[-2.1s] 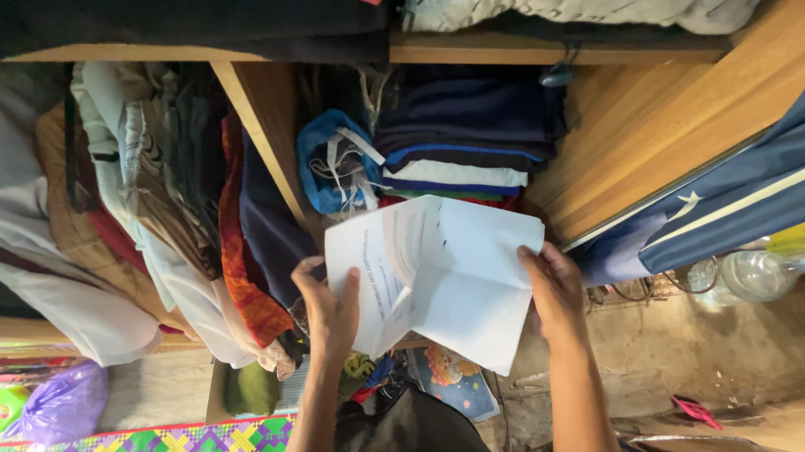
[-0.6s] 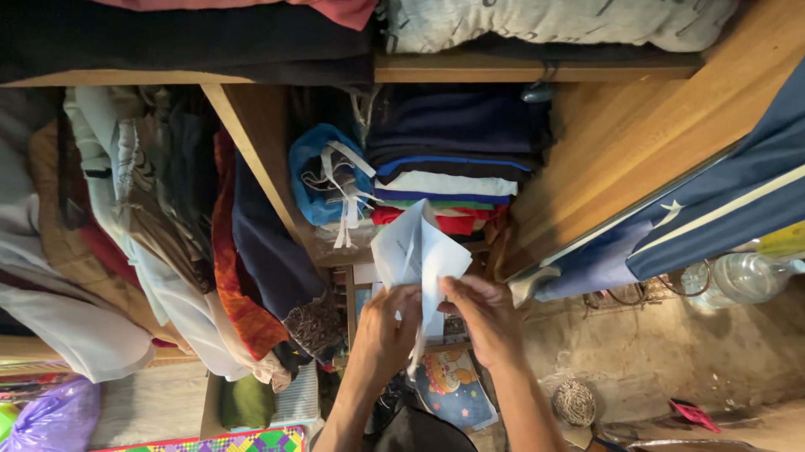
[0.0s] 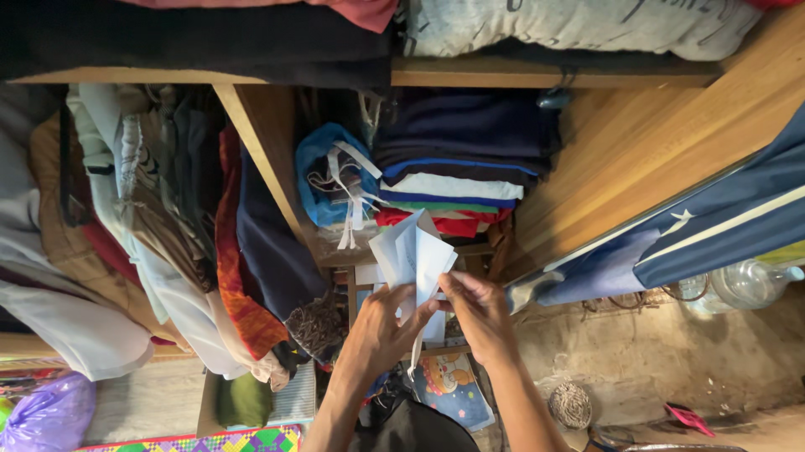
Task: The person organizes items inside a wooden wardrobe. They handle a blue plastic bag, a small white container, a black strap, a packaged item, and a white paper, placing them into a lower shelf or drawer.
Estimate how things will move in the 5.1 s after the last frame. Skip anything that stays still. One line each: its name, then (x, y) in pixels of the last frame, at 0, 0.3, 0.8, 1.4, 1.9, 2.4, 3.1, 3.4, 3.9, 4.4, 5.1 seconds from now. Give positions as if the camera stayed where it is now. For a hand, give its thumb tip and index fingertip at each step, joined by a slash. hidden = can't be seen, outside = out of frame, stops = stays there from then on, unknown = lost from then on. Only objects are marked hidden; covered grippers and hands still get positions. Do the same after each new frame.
folded white paper documents: (415, 266) (415, 267) (432, 272) (414, 301) (411, 276) (424, 303) (419, 291) (418, 267) (416, 275) (427, 283) (435, 290)
left hand: (438, 304)/(420, 293) (414, 290)/(404, 311) (369, 277)/(361, 300) (412, 285)/(401, 302) (408, 285)/(408, 300) (393, 291)/(387, 314) (393, 287)/(407, 272) (416, 287)/(416, 275) (412, 289)/(415, 284) (356, 283)/(365, 283) (389, 279)/(382, 265)
right hand: (446, 280)/(433, 279) (448, 277)/(439, 281) (533, 246)/(521, 245) (446, 282)/(429, 271) (424, 298)/(428, 265) (461, 280)/(454, 277) (458, 282)/(450, 278) (435, 292)/(430, 275) (429, 296)/(431, 277) (506, 265)/(504, 266) (492, 270)/(489, 270)

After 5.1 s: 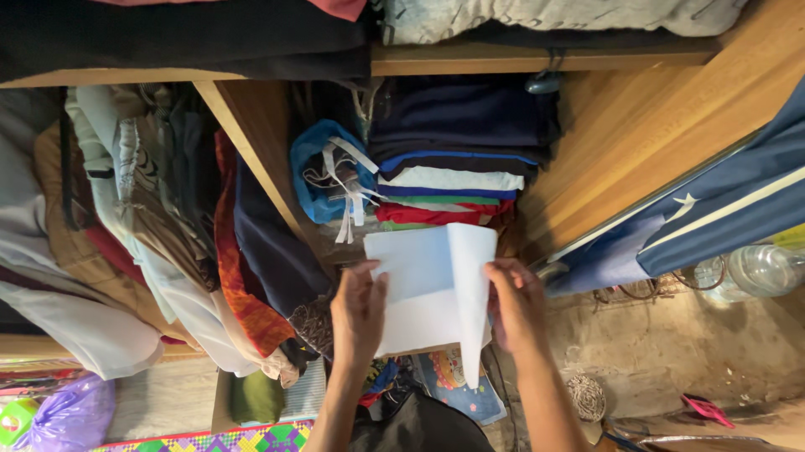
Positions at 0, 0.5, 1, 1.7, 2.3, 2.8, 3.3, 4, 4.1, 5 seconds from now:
folded white paper documents: (431, 289) (422, 288) (428, 291) (447, 283) (425, 291) (428, 278) (434, 306) (429, 285) (438, 283) (442, 307)
left hand: (385, 279)/(377, 265) (405, 278)/(408, 264) (412, 277)/(412, 295) (398, 278)/(397, 284) (401, 275)/(408, 279) (378, 271)/(350, 247) (397, 271)/(359, 230) (365, 254)/(369, 263) (374, 258)/(357, 242) (425, 321)/(420, 270)
right hand: (489, 267)/(487, 267) (446, 274)/(440, 274) (440, 285)/(435, 274) (507, 267)/(528, 234) (464, 280)/(469, 269) (475, 267)/(466, 273) (464, 288)/(460, 278) (483, 292)/(475, 268) (488, 286)/(482, 266) (489, 268)/(485, 249)

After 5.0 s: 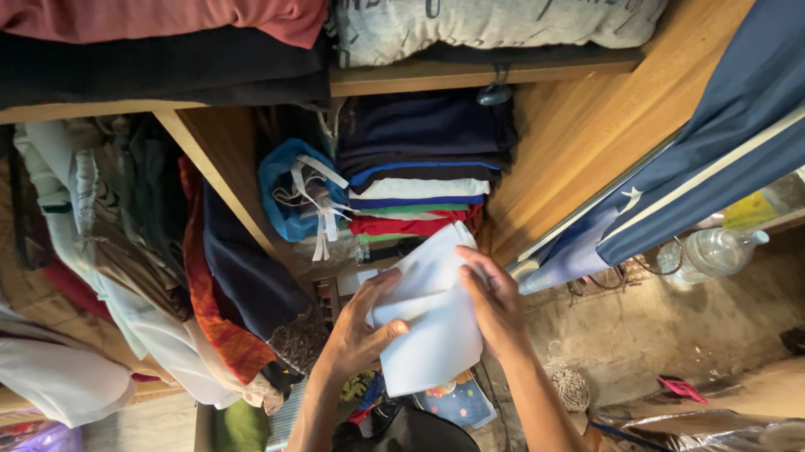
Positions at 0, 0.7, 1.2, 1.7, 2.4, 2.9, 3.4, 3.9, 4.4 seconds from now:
folded white paper documents: (424, 311) (413, 301) (410, 296) (451, 292) (465, 268) (494, 210) (490, 195) (502, 187) (502, 187)
left hand: (408, 326)/(399, 277) (350, 278)/(374, 277) (372, 278)/(375, 276) (427, 275)/(424, 291) (437, 262)/(437, 279) (441, 241)/(447, 217) (391, 262)/(394, 240) (387, 303)/(381, 277) (395, 312)/(393, 297)
right hand: (465, 269)/(461, 251) (443, 286)/(442, 273) (439, 302)/(435, 298) (468, 291)/(463, 282) (467, 307)/(464, 321) (495, 247)/(509, 223) (486, 210)/(489, 196) (469, 268)/(478, 247) (453, 295)/(453, 283)

